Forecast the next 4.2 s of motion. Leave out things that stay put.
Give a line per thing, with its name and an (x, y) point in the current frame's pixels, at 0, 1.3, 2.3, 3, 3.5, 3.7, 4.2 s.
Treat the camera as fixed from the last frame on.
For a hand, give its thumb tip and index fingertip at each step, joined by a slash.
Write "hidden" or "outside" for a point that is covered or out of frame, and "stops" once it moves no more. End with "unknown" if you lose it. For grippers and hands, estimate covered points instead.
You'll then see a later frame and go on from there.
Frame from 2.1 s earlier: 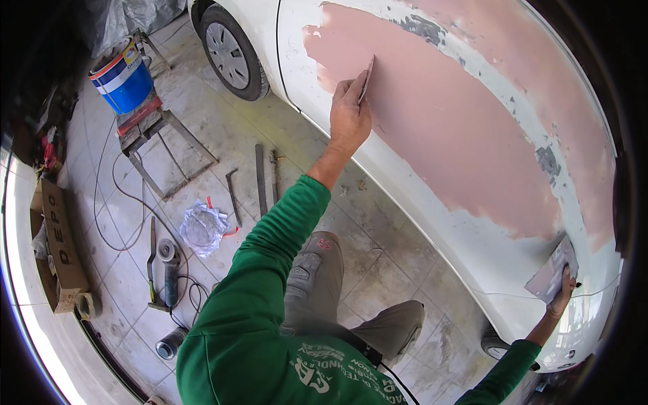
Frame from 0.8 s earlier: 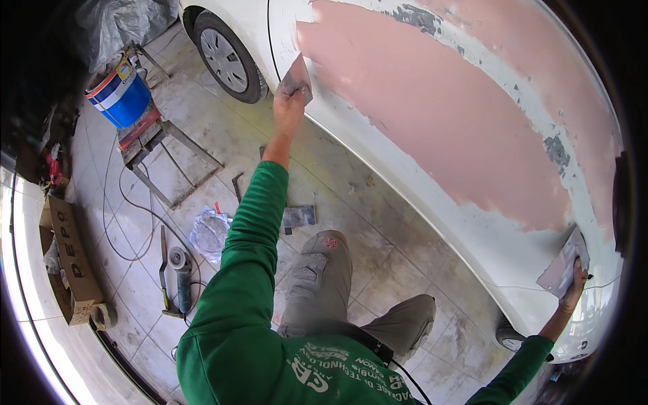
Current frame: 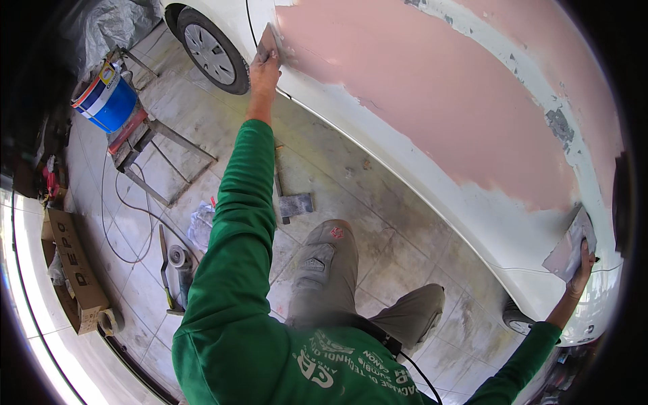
small metal putty spreader: (268, 46) (318, 77) (372, 134) (329, 79) (475, 198) (493, 219) (358, 129)
wide metal plate with pink filler: (570, 246) (566, 244) (562, 236) stops
left hand: (277, 52)/(273, 49) (332, 101)/(323, 74) (377, 149)/(374, 138) (347, 100)/(331, 70) (472, 212)/(472, 186) (488, 231)/(489, 207) (363, 143)/(362, 135)
right hand: (586, 246)/(582, 234) (580, 244)/(578, 237) (574, 234)/(571, 226) (578, 242)/(576, 232) (574, 237)/(567, 235) (575, 237)/(567, 235) (575, 234)/(571, 230)

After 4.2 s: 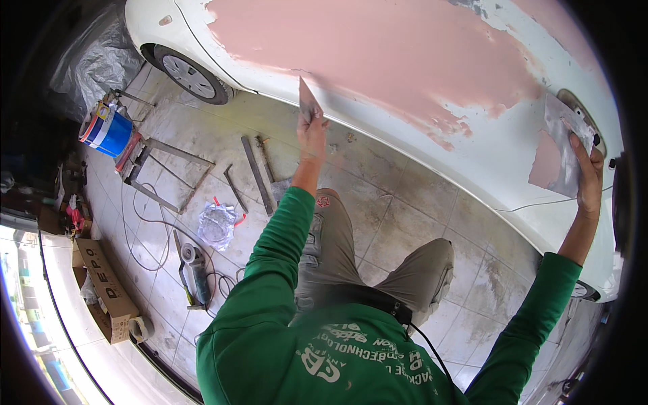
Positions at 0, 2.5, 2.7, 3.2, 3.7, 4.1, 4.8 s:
small metal putty spreader: (309, 99) (217, 51) (222, 48) (447, 115) (423, 144) (407, 173) (198, 43)
wide metal plate with pink filler: (559, 149) (595, 144) (592, 148) (588, 126) (581, 134) (479, 186) (579, 142)
left hand: (316, 110)/(316, 104) (221, 54)/(219, 51) (237, 49)/(232, 43) (449, 137)/(433, 101) (423, 147)/(427, 124) (392, 180)/(420, 169) (197, 40)/(197, 36)

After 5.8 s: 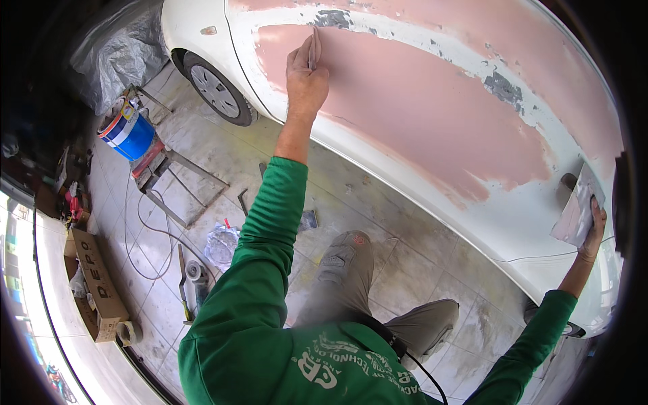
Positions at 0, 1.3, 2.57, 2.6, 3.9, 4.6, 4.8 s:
small metal putty spreader: (315, 49) (256, 62) (512, 142) (519, 149) (255, 53) (472, 136) (512, 182)
left hand: (322, 68)/(314, 41) (262, 62)/(261, 48) (503, 159)/(515, 120) (509, 166)/(522, 127) (262, 63)/(256, 48) (465, 159)/(469, 123) (505, 200)/(522, 170)
right hand: (596, 203)/(590, 194) (597, 192)/(589, 181) (591, 187)/(582, 186) (591, 188)/(582, 187) (605, 204)/(599, 194) (595, 191)/(587, 181) (596, 191)/(587, 184)

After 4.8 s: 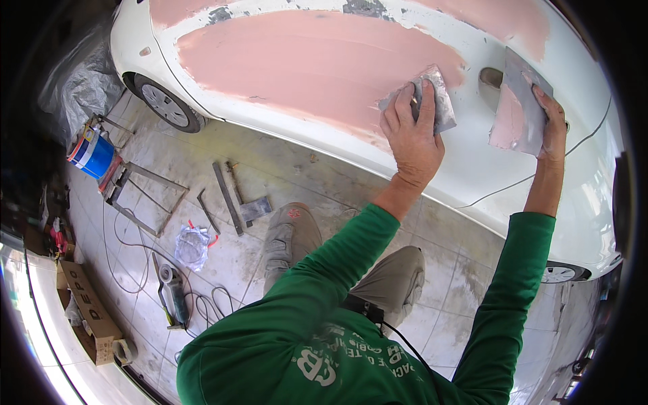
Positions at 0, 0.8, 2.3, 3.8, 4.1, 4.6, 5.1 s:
small metal putty spreader: (422, 102) (185, 93) (372, 139) (376, 65) (459, 158) (186, 99) (180, 81)
wide metal plate with pink filler: (520, 106) (536, 120) (496, 151) (527, 135) (533, 128) (548, 134) (556, 147)
left hand: (425, 126)/(426, 84) (186, 92)/(187, 88) (389, 151)/(384, 116) (388, 89)/(367, 50) (456, 176)/(469, 140) (188, 100)/(188, 97) (181, 81)/(180, 79)
right hand: (539, 88)/(527, 88) (555, 100)/(544, 94) (520, 137)/(504, 123) (548, 123)/(537, 111) (548, 119)/(534, 104) (562, 121)/(546, 105) (569, 125)/(555, 113)

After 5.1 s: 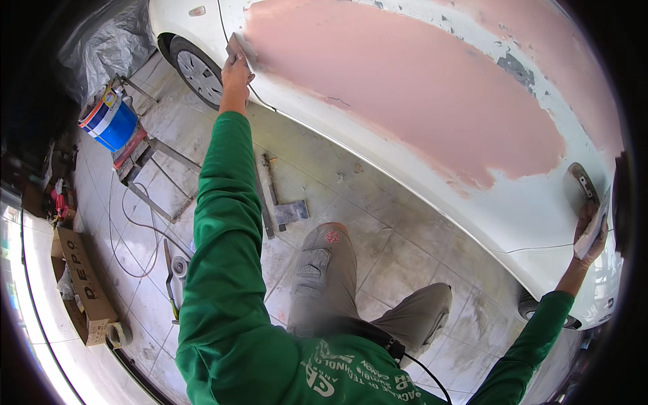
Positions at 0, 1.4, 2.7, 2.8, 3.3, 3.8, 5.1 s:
small metal putty spreader: (240, 54) (409, 226) (480, 199) (485, 204) (415, 220) (428, 203) (229, 31)
wide metal plate with pink filler: (592, 227) (442, 224) (492, 302) (492, 297) (498, 278) (495, 280) (597, 224)
left hand: (242, 55)/(239, 52) (398, 238)/(419, 218) (477, 212)/(476, 187) (484, 223)/(486, 197) (417, 225)/(418, 216) (424, 210)/(426, 202) (225, 37)/(228, 24)
right hand: (606, 213)/(599, 198) (465, 219)/(454, 202) (510, 306)/(505, 287) (507, 299)/(502, 283) (517, 283)/(510, 265) (513, 281)/(508, 263) (602, 225)/(599, 207)

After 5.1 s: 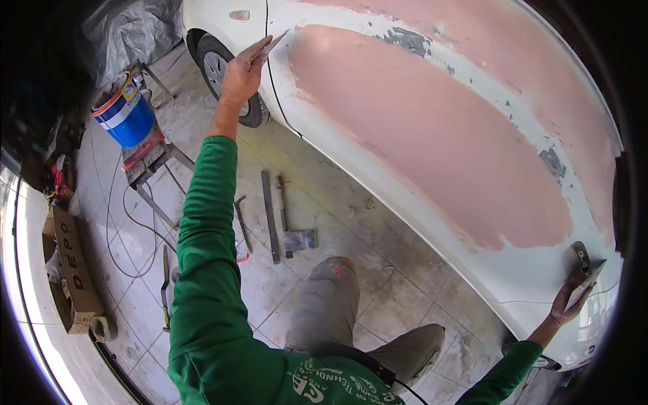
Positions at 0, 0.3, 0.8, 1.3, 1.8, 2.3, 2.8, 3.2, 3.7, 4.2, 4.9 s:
small metal putty spreader: (271, 47) (282, 29) (303, 123) (459, 125) (506, 309) (523, 162) (545, 231) (559, 179) (482, 324) (524, 147) (481, 107)
wide metal plate with pink filler: (585, 286) (587, 285) (586, 286) (577, 277) (520, 288) (514, 329) (500, 348) (500, 344) (484, 321) (498, 326) (487, 318)
left hand: (266, 53)/(272, 38) (274, 38)/(283, 22) (292, 126)/(302, 113) (455, 123)/(489, 108) (488, 301)/(515, 298) (507, 174)/(535, 163) (534, 235)/(554, 226) (546, 190)/(567, 180) (476, 321)/(499, 313) (505, 159)/(536, 150) (461, 111)/(487, 100)
right hand: (590, 287)/(590, 271) (590, 289)/(590, 274) (590, 289)/(589, 278) (585, 285)/(587, 267) (535, 297)/(535, 272) (524, 336)/(527, 316) (514, 356)/(515, 338) (513, 350)/(514, 332) (500, 327)/(498, 311) (512, 331)/(512, 312) (503, 320)/(500, 303)

